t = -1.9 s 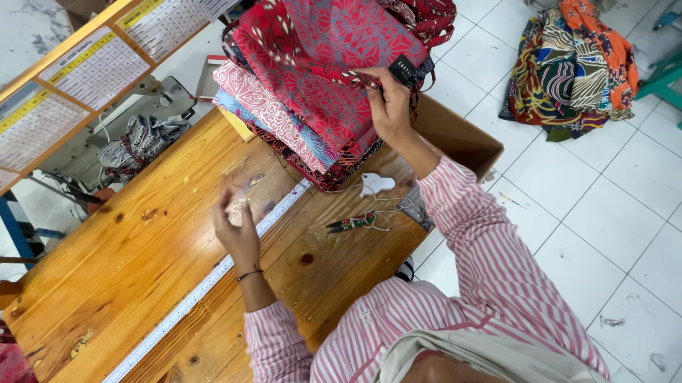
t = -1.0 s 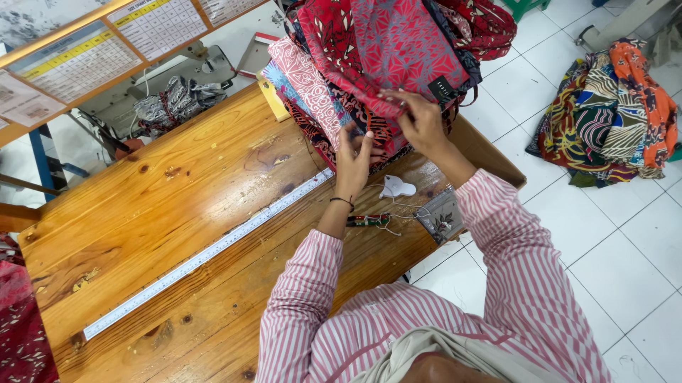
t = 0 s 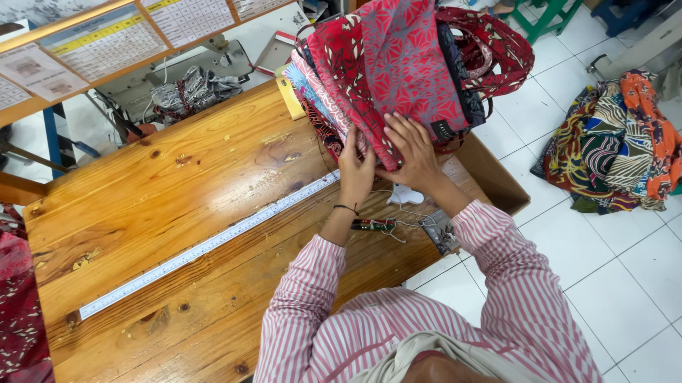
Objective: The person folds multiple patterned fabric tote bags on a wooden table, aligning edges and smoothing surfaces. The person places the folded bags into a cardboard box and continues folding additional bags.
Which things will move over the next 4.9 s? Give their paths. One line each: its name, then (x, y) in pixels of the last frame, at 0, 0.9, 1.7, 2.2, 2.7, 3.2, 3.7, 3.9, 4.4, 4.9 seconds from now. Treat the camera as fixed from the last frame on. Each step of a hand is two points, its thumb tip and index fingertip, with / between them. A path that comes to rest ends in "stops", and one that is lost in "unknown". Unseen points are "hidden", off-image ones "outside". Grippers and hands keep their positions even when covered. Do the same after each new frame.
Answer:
bunch of red and grey tote bags with floral base: (386, 80) (219, 255) (210, 241) (232, 271) (235, 262) (246, 265) (240, 261) (236, 266) stops
left hand: (371, 143)/(354, 116) (144, 342)/(143, 344) (238, 243)/(247, 229) (166, 291)/(179, 284) (160, 291)/(184, 284) (151, 284)/(151, 281) (49, 295)/(73, 271) (136, 295)/(133, 297) (218, 312)/(219, 322) (225, 326)/(228, 337)
right hand: (378, 163)/(387, 128) (300, 227)/(273, 230) (223, 245)/(203, 246) (250, 279)/(225, 279) (271, 257)/(242, 261) (280, 265)/(257, 263) (278, 264)/(251, 256) (280, 278)/(251, 270) (294, 251)/(267, 246) (290, 250)/(266, 244)

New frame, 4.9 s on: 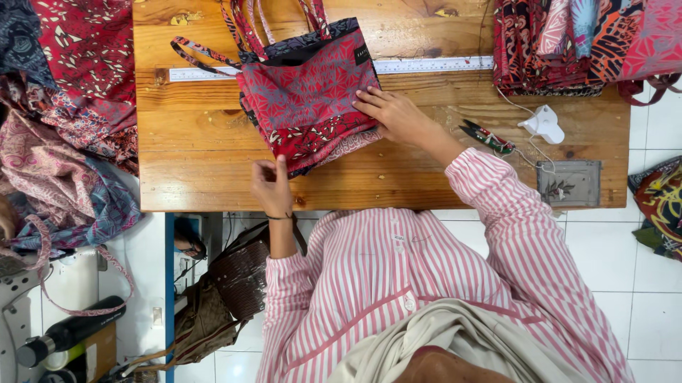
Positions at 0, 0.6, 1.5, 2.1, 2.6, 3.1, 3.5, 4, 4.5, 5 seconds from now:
bunch of red and grey tote bags with floral base: (309, 101) (303, 87) (312, 83) (378, 76) stops
bunch of red and grey tote bags with orange-black base: (637, 40) (637, 40) (637, 40) (637, 40) outside outside outside outside outside outside
left hand: (281, 158)/(278, 169) (279, 148)/(299, 138) (292, 74)/(283, 49) (304, 89)/(289, 62) (308, 83)/(291, 57) (309, 83)/(292, 56) (309, 86)/(293, 60) (309, 88)/(293, 61) (448, 43)/(447, 11) outside
right hand: (377, 122)/(358, 99) (357, 96)/(343, 82) (324, 96)/(319, 61) (626, 2)/outside unknown

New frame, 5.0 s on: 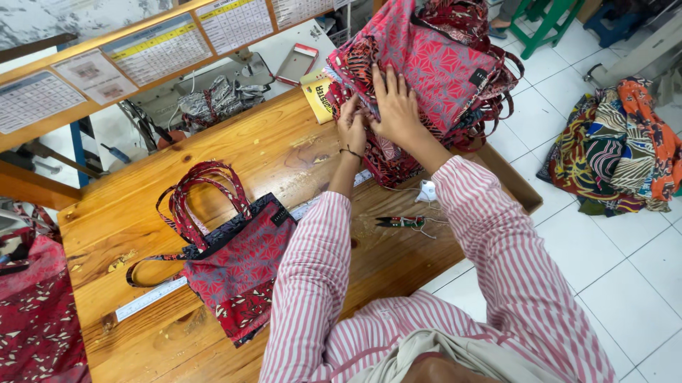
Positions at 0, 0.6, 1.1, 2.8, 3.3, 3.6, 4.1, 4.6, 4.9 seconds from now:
bunch of red and grey tote bags with orange-black base: (421, 69) (283, 150) (212, 249) (239, 246) (239, 246) (239, 246) hidden hidden hidden
bunch of red and grey tote bags with floral base: hidden hidden (401, 105) (401, 105) (433, 88) (358, 147) (222, 253) (207, 258) (206, 256)
left hand: (362, 103)/(357, 83) (231, 173)/(245, 153) (176, 271)/(140, 271) (232, 255)/(199, 240) (231, 255)/(198, 241) (232, 259)/(205, 246) (196, 284)/(176, 282) (177, 292)/(156, 284) (181, 281)/(150, 266)
right hand: (374, 110)/(379, 62) (288, 207)/(253, 202) (245, 281)/(214, 284) (394, 71)/(396, 63) (388, 77)/(391, 65) unknown

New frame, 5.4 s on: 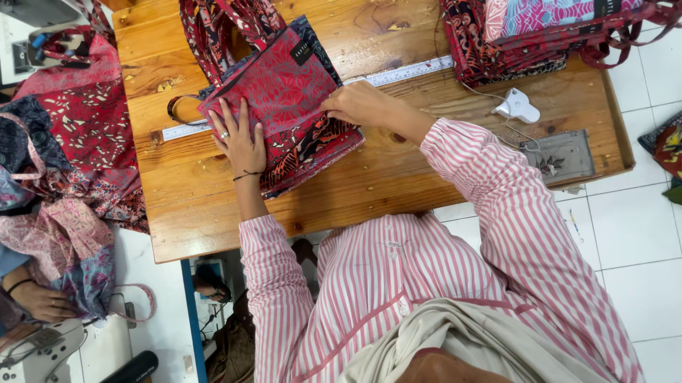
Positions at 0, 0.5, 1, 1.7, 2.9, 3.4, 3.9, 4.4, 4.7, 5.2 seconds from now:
bunch of red and grey tote bags with floral base: (277, 106) (280, 99) (279, 100) (279, 100) (279, 100) (284, 105) (314, 82) outside outside outside
left hand: (260, 126)/(245, 100) (263, 122)/(245, 96) (265, 121)/(243, 94) (265, 121)/(244, 94) (266, 120)/(243, 92) (255, 135)/(209, 135) (253, 126)/(240, 98) (652, 12)/outside (570, 156)/(576, 144) (479, 171)/(476, 146)
right hand: (336, 120)/(327, 112) (355, 129)/(327, 108) (350, 133)/(321, 108) (358, 137)/(325, 110) (344, 123)/(321, 109) (336, 102)/(345, 61) (388, 95)/(372, 68) outside outside outside

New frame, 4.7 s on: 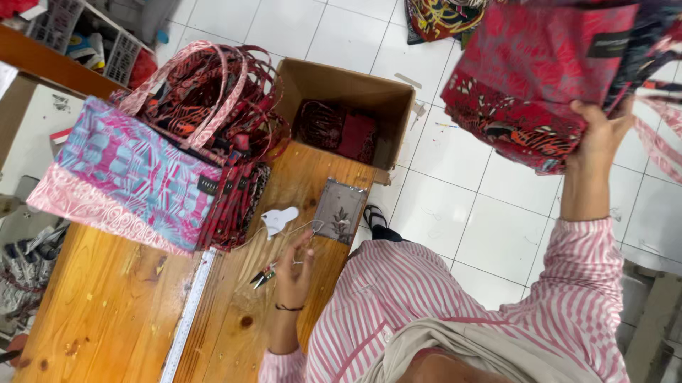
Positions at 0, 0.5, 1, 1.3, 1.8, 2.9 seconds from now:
bunch of red and grey tote bags with floral base: (538, 80) (426, 77) (360, 57) (360, 57) hidden hidden
blue and pink patterned tote bag bunch: (133, 179) (133, 179) (133, 179) (133, 179) (133, 179) (171, 188)
left hand: (310, 253)/(306, 237) (305, 295)/(281, 289) (308, 302)/(275, 301) (312, 301)/(282, 300) (297, 307)/(263, 314) (241, 367)/(225, 359)
right hand: (575, 104)/(607, 70) (451, 112)/(455, 97) (433, 65)/(438, 50) (407, 55)/(405, 47) (244, 180)/(229, 175) (150, 237)/(131, 211)

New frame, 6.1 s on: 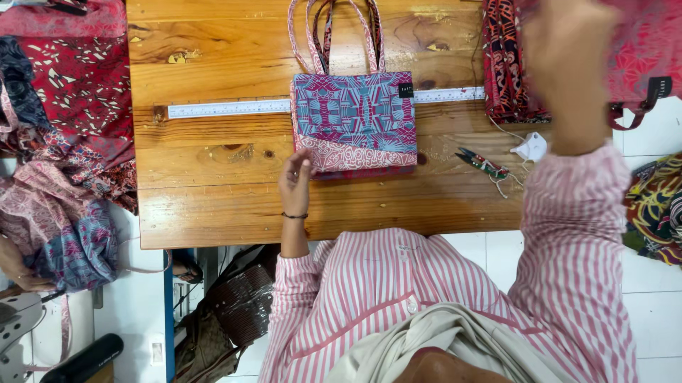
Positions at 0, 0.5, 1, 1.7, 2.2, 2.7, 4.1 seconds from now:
bunch of red and grey tote bags with orange-black base: (634, 59) (359, 113) (337, 116) (364, 126) (364, 126) (364, 126) hidden
red and grey tote bag with white-flecked base: hidden (593, 71) (593, 71) (593, 71) (607, 45) (620, 31) (341, 122)
left hand: (305, 162)/(303, 150) (311, 135)/(291, 117) (294, 152)/(273, 134) (336, 188)/(340, 168) (380, 152)/(377, 122) (383, 154)/(377, 130) (333, 124)/(304, 85)
right hand: (554, 18)/outside (390, 149)/(376, 124) (385, 165)/(364, 131) (435, 135)/(430, 109) (583, 6)/(591, 4) outside (543, 23)/(561, 6)

